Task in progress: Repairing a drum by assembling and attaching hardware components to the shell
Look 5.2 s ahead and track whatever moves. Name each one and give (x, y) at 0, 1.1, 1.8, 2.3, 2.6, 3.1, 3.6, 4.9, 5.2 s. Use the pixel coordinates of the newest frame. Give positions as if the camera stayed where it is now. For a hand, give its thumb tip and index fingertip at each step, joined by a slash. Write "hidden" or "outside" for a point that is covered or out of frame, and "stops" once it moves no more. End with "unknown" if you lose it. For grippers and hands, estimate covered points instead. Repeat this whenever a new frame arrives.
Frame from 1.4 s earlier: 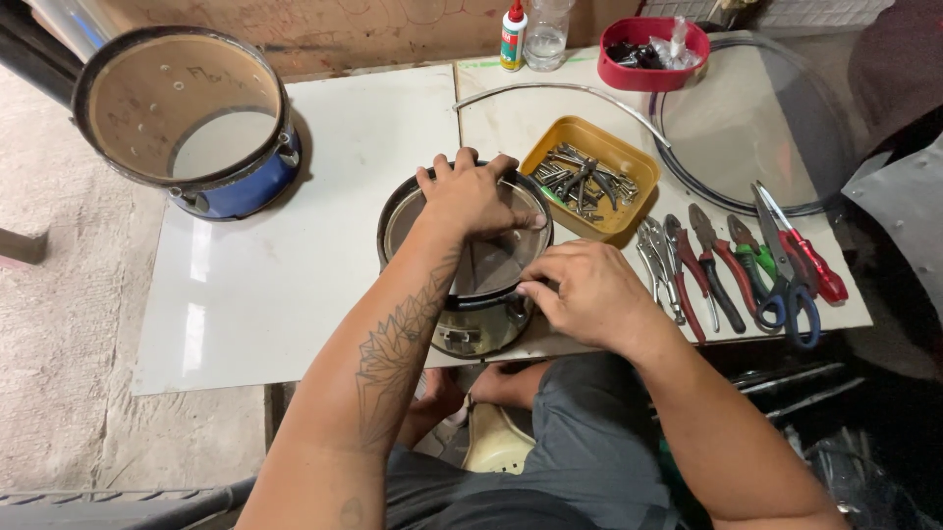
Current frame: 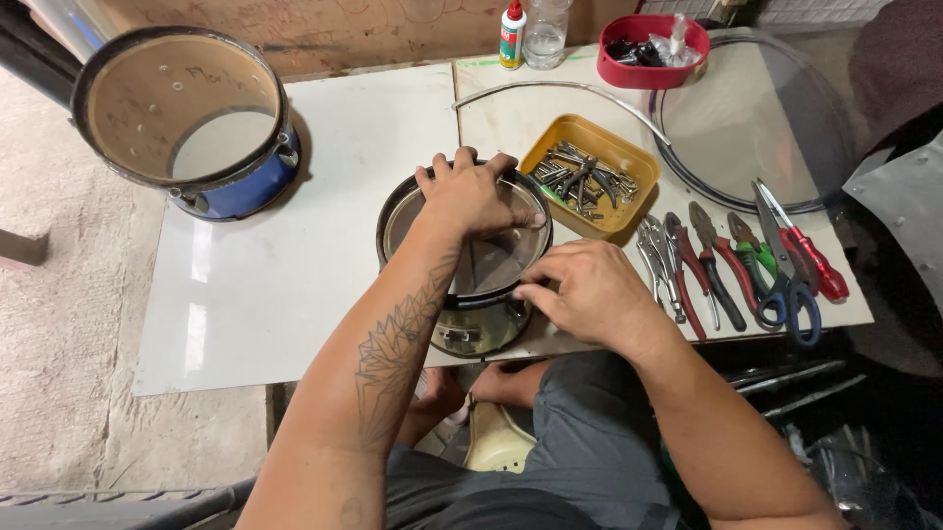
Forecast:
right hand: (524, 288)/(524, 283) (515, 305)/(530, 297) (523, 302)/(525, 300) (511, 305)/(529, 295) (521, 304)/(527, 302) stops

